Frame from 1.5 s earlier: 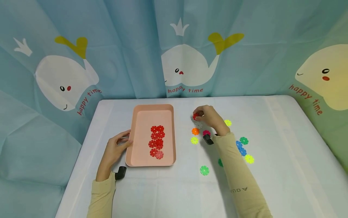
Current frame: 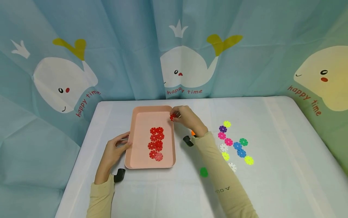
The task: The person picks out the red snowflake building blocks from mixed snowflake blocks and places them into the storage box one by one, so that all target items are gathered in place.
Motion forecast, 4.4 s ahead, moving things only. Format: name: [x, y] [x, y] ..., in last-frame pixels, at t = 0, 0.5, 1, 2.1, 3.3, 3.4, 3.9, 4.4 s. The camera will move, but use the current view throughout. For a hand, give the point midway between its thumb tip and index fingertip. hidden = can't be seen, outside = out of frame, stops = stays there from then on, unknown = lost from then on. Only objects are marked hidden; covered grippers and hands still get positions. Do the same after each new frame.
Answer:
red snowflake block: [172, 117] [167, 118] [165, 121] [162, 122] stops
right hand: [178, 119] [173, 119] [170, 121] stops

